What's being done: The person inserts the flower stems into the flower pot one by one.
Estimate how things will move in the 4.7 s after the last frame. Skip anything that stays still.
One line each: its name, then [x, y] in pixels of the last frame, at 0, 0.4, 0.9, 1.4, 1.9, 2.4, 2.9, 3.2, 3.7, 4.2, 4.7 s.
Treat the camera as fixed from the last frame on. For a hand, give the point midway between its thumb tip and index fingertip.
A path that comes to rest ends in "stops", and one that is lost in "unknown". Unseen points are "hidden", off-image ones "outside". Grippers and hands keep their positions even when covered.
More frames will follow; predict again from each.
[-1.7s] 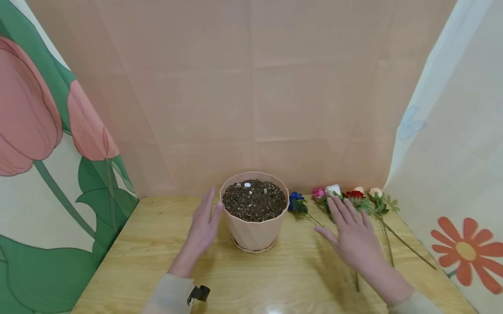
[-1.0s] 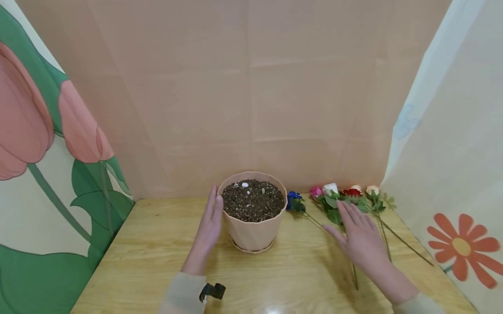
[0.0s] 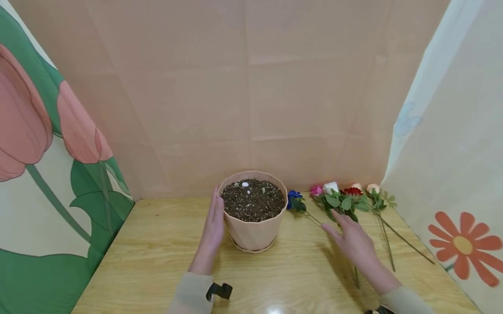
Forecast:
blue rose: [300, 207] [300, 207] [300, 207] [301, 208] [300, 207] [299, 197] [303, 184] [307, 174] [317, 161] [323, 145] [322, 118]
right hand: [337, 217] [334, 220] [332, 224] [333, 226] [334, 228] [333, 223] [332, 214] [329, 207] [327, 196] [326, 181] [321, 161]

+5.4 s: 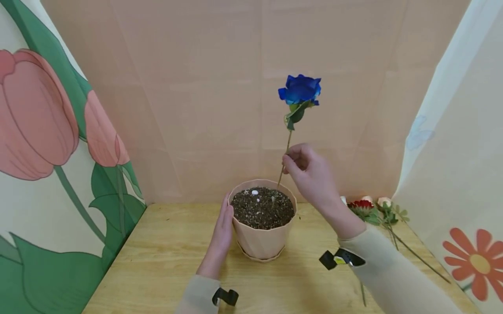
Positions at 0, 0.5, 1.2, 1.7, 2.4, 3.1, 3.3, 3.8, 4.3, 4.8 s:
blue rose: [293, 120] [264, 132] [248, 137] [245, 143] [244, 144] [242, 147] [242, 147] [244, 145] stops
right hand: [294, 158] [268, 161] [257, 164] [254, 169] stops

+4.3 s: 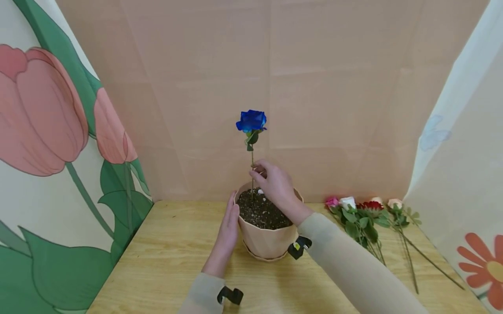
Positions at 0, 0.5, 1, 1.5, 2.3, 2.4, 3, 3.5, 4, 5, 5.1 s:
right hand: [260, 170] [260, 171] [260, 176] [258, 177] [259, 175] [259, 175] [258, 175] [275, 169] [320, 169] [372, 214] [373, 218]

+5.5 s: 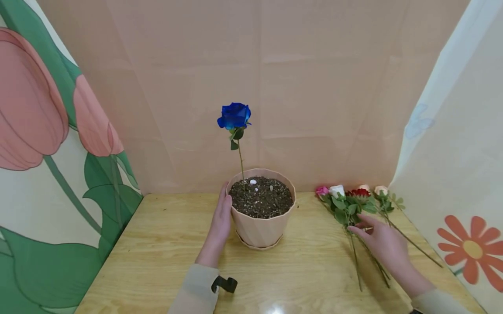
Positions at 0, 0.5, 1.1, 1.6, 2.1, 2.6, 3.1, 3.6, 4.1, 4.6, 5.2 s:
white rose: [343, 207] [343, 207] [343, 207] [342, 207] [343, 201] [341, 189] [337, 170] [331, 154] [320, 134] [300, 120] [276, 124]
right hand: [362, 220] [362, 229] [361, 233] [362, 233] [362, 227] [357, 216] [349, 199] [340, 185] [325, 166] [302, 151] [277, 150]

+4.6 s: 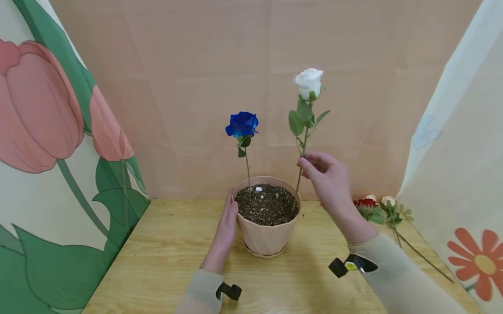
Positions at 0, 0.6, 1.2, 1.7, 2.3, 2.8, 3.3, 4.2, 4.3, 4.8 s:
white rose: [307, 128] [282, 131] [265, 144] [264, 148] [263, 153] stops
right hand: [308, 159] [283, 157] [271, 166] [271, 172] [270, 177] [269, 177] [268, 175] [274, 171] [279, 170] [309, 173]

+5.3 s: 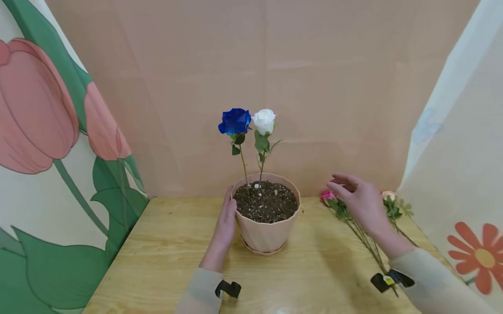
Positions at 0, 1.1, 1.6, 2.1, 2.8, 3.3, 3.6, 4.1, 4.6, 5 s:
light pink rose: [351, 209] [351, 209] [351, 209] [351, 209] [351, 209] [347, 211] [343, 207] [345, 193] [347, 169] [346, 154]
right hand: [339, 180] [367, 217] [365, 228] [369, 231] [370, 233] [371, 234] [371, 231] [365, 219] [359, 198] [351, 182]

